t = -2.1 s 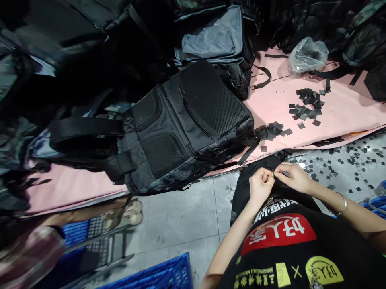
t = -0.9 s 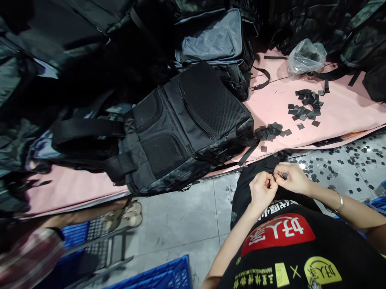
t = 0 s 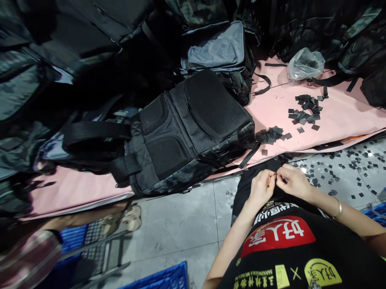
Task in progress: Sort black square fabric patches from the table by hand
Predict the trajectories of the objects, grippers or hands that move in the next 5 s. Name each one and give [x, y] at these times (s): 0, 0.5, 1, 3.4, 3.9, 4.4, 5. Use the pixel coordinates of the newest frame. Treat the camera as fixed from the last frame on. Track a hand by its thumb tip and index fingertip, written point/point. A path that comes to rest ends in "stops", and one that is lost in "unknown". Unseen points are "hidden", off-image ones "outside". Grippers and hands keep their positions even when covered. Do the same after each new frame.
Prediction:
black square fabric patch: [276, 175] [276, 178] [273, 181] [274, 167] [272, 168] [232, 168] [264, 151]
black square fabric patch: hidden hidden hidden hidden hidden [316, 146] [286, 157]
left hand: [273, 176]/[275, 177] [273, 177]/[273, 180] [271, 179]/[271, 183] [272, 167]/[270, 171] [272, 173]/[271, 181] [240, 168]/[239, 177] [268, 144]/[269, 151]
right hand: [279, 176]/[280, 181] [278, 179]/[281, 181] [276, 182]/[281, 189] [279, 170]/[281, 177] [276, 169]/[278, 177] [305, 149]/[307, 155] [287, 155]/[291, 166]

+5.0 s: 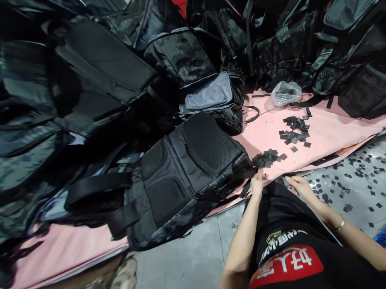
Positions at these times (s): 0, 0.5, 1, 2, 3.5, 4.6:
black square fabric patch: [286, 180] [268, 191] hidden hidden hidden hidden
black square fabric patch: hidden hidden [277, 159] [267, 192] [263, 175] hidden
left hand: [265, 169]/[269, 175] [260, 186]/[262, 193] [256, 202]/[257, 210] [265, 190]/[267, 194] [265, 163]/[267, 169] [302, 196]/[295, 198]
right hand: [285, 178]/[293, 188] [268, 185]/[273, 193] [277, 158]/[276, 158] [268, 194]/[269, 197] [299, 180]/[296, 180] [301, 185]/[297, 195]

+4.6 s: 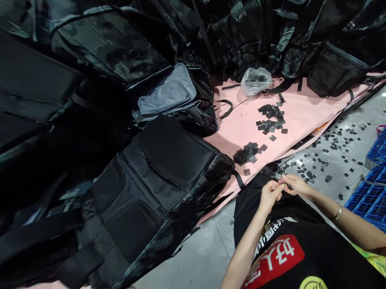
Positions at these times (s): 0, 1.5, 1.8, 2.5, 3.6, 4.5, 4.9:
black square fabric patch: hidden hidden hidden hidden hidden [250, 169] [253, 180]
right hand: [281, 175]/[280, 184] [264, 178]/[267, 181] [250, 161]/[258, 166] [253, 154]/[255, 154] [253, 189]/[256, 192] [248, 168]/[255, 174] unknown

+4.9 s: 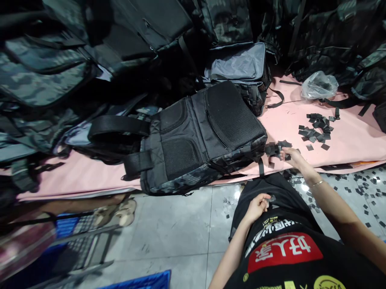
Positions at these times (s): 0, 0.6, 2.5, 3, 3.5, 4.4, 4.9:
black square fabric patch: [277, 174] [275, 191] hidden hidden hidden hidden hidden
black square fabric patch: hidden hidden [272, 165] [281, 171] [276, 184] hidden hidden
black square fabric patch: hidden hidden hidden hidden hidden [277, 146] [277, 160]
left hand: [268, 201]/[270, 199] [273, 190]/[271, 192] [257, 185]/[255, 190] [267, 187]/[269, 187] [277, 183]/[276, 184] [268, 185]/[266, 189] [273, 170]/[273, 173]

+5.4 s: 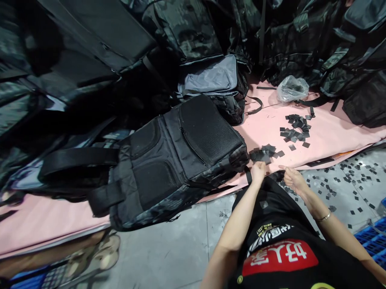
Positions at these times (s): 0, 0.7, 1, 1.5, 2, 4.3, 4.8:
black square fabric patch: [282, 168] [282, 184] [282, 181] [272, 180] [262, 170] hidden hidden
black square fabric patch: hidden hidden hidden hidden hidden [287, 138] [277, 172]
right hand: [284, 168]/[280, 168] [280, 176]/[273, 177] [280, 181]/[277, 182] [273, 184]/[280, 192] [284, 178]/[279, 179] [286, 136]/[283, 135] [275, 170]/[280, 178]

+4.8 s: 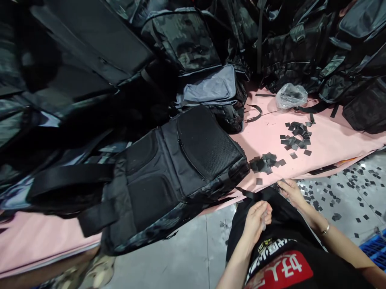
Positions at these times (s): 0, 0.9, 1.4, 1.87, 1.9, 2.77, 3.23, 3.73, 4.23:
black square fabric patch: [280, 184] [278, 195] [271, 177] hidden hidden hidden hidden hidden hidden
black square fabric patch: hidden hidden [290, 194] [281, 191] [281, 192] hidden hidden hidden hidden
black square fabric patch: hidden hidden hidden hidden hidden [270, 165] [279, 181] [270, 186] [268, 180]
left hand: [268, 203]/[269, 210] [276, 194]/[273, 199] [270, 176]/[266, 183] unknown
right hand: [278, 182]/[284, 190] [280, 193]/[284, 202] [289, 193]/[285, 197] [287, 188]/[285, 191] [285, 189]/[285, 192] [269, 160]/[272, 168] [278, 181]/[277, 186] [277, 189]/[283, 198] [288, 186]/[286, 191]

